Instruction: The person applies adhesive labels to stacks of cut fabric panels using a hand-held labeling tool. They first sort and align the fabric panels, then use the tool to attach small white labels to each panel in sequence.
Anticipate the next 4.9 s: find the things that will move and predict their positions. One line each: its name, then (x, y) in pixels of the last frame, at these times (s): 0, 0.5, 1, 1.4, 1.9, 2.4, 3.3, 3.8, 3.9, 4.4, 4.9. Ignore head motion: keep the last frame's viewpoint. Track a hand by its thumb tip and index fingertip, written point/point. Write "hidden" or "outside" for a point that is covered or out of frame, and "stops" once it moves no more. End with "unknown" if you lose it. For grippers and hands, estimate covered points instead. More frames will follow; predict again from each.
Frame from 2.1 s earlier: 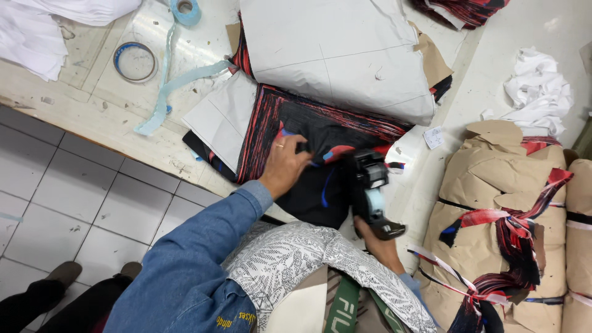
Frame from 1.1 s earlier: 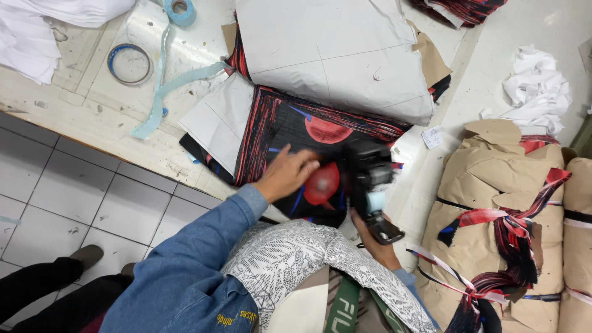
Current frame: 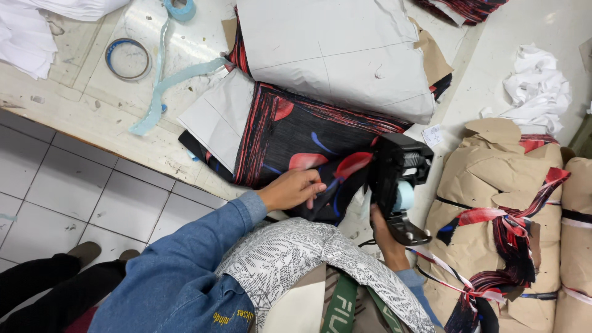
black hand-held label gun: (400, 183) (370, 183) (353, 187) (350, 187) (379, 187) (398, 191) (407, 207) (403, 201) (404, 198) (354, 188) (357, 187)
left hand: (325, 186)/(319, 187) (317, 172)/(314, 168) (302, 159)/(299, 148) (302, 158)/(300, 148) (308, 171)/(306, 163) (304, 163)/(303, 146) (299, 150)/(282, 131) (312, 167)/(308, 162) (328, 190)/(324, 181) (301, 160)/(294, 149) (300, 159)/(294, 148)
right hand: (368, 211)/(369, 217) (350, 210)/(357, 212) (344, 220)/(351, 217) (343, 220)/(349, 218) (354, 217)/(360, 221) (368, 214)/(378, 219) (377, 223)/(383, 234) (376, 214)/(380, 225) (381, 219)/(382, 226) (351, 222)/(359, 215) (351, 222)/(358, 221)

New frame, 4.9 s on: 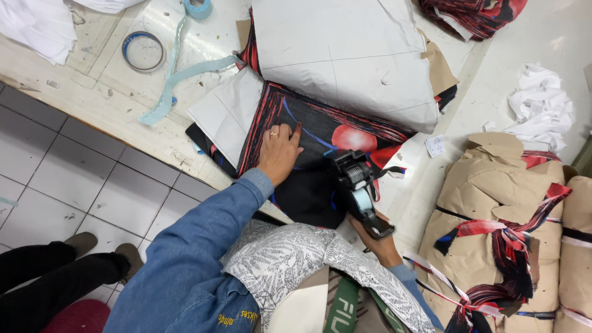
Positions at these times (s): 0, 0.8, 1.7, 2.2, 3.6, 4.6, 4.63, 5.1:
black hand-held label gun: (358, 190) (369, 190) (379, 198) (375, 208) (387, 201) (407, 188) (408, 184) (391, 191)
left hand: (304, 157)/(299, 146) (314, 170)/(312, 151) (287, 114)/(298, 74) (299, 165)/(292, 155) (289, 154)/(288, 150) (327, 190)/(322, 183) (331, 199)/(328, 190) (309, 173)/(305, 164)
right hand: (350, 224)/(358, 223) (357, 220)/(360, 217) (361, 226)/(364, 228) (360, 239)/(365, 247) (364, 225)/(372, 224) (386, 218)/(388, 224) (387, 216)/(389, 222) (374, 221)/(378, 228)

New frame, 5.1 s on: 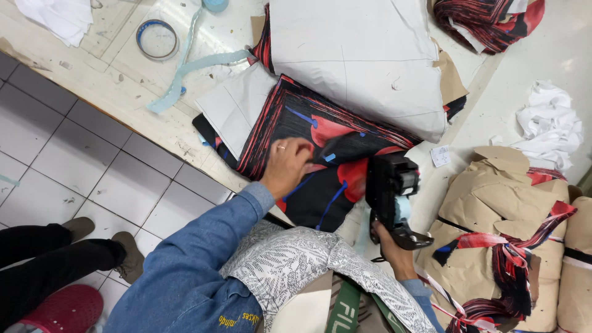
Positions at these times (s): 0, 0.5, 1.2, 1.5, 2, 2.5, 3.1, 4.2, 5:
black hand-held label gun: (393, 197) (384, 194) (394, 191) (391, 192) (407, 191) (409, 193) (365, 188) (398, 191) (368, 186)
stack of black cherry-print fabric panels: (321, 153) (320, 150) (320, 151) (318, 151) (318, 151) (318, 151) (321, 149) (319, 150) (310, 149)
left hand: (312, 172)/(309, 163) (307, 164)/(307, 151) (329, 182)/(325, 181) (311, 165)/(309, 160) (320, 176)/(318, 172) (327, 184)/(322, 179) (312, 159)/(309, 152) (316, 169)/(313, 165) (301, 141)/(297, 140)
right hand: (375, 226)/(378, 233) (366, 226)/(371, 230) (371, 215)/(375, 219) (371, 218)/(374, 225) (378, 215)/(381, 222) (376, 215)/(382, 222) (359, 217)/(362, 222) (370, 218)/(377, 221) (361, 215)/(367, 206)

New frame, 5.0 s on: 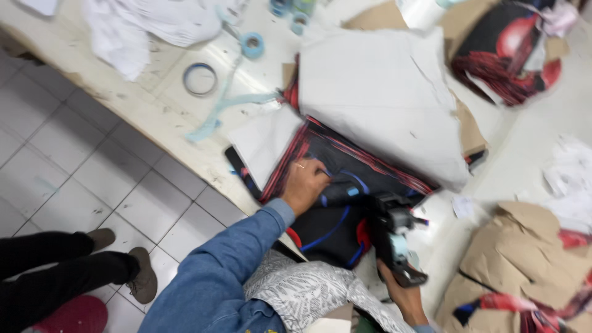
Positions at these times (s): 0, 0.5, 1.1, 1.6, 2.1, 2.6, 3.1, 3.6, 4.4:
black hand-held label gun: (392, 236) (398, 247) (432, 250) (424, 246) (405, 242) (382, 237) (392, 242) (416, 242) (401, 248)
left hand: (330, 183)/(327, 182) (336, 194)/(339, 186) (346, 215)/(343, 212) (349, 226)/(344, 221) (343, 210)/(338, 208) (336, 195)/(335, 183) (332, 195)/(332, 185) (337, 205)/(335, 201) (330, 201)/(330, 195)
right hand: (382, 266)/(389, 257) (382, 275)/(385, 276) (399, 265)/(397, 280) (394, 266)/(395, 278) (382, 266)/(384, 275) (370, 257)/(374, 267) (372, 265)/(380, 270) (389, 267)/(391, 276) (379, 269)/(385, 282)

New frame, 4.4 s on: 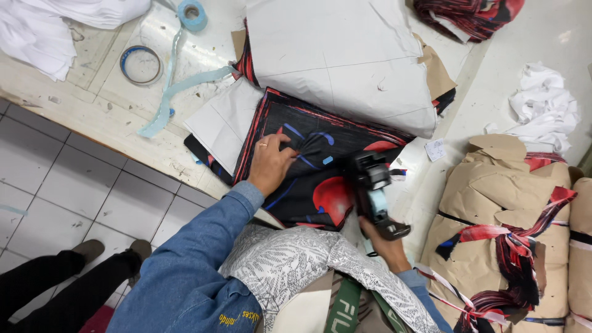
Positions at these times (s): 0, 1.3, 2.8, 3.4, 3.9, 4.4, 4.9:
black hand-held label gun: (373, 194) (375, 187) (372, 183) (369, 194) (413, 208) (411, 222) (397, 205)
left hand: (296, 165)/(294, 159) (296, 161)/(294, 156) (308, 166)/(305, 159) (292, 157)/(292, 146) (328, 213)/(334, 200) (317, 213)/(323, 201) (280, 138)/(262, 115)
right hand: (356, 219)/(364, 229) (358, 219)/(363, 224) (353, 208)/(358, 217) (350, 220)/(357, 225) (388, 226)/(393, 235) (393, 243)/(402, 241) (401, 243)/(416, 227)

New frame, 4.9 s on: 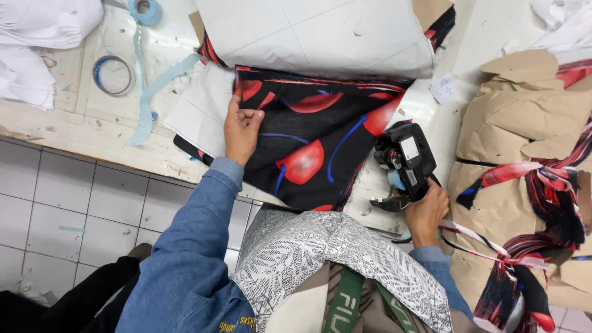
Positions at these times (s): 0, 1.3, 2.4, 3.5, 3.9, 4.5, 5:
black hand-held label gun: (405, 165) (398, 156) (406, 159) (408, 166) (347, 151) (401, 152) (391, 147)
stack of black cherry-print fabric panels: (310, 134) (301, 131) (301, 128) (297, 129) (300, 129) (294, 129) (294, 130)
left hand: (263, 120)/(240, 100) (258, 118)/(250, 108) (281, 133)/(274, 113) (317, 177)/(309, 168) (278, 129)/(273, 107) (317, 165)/(314, 160) (317, 172)/(314, 170)
right hand: (414, 204)/(429, 185) (328, 124)/(339, 121) (385, 205)/(385, 191) (396, 201)/(394, 200) (348, 185)/(359, 181) (381, 184)/(387, 190) (376, 181)/(378, 185)

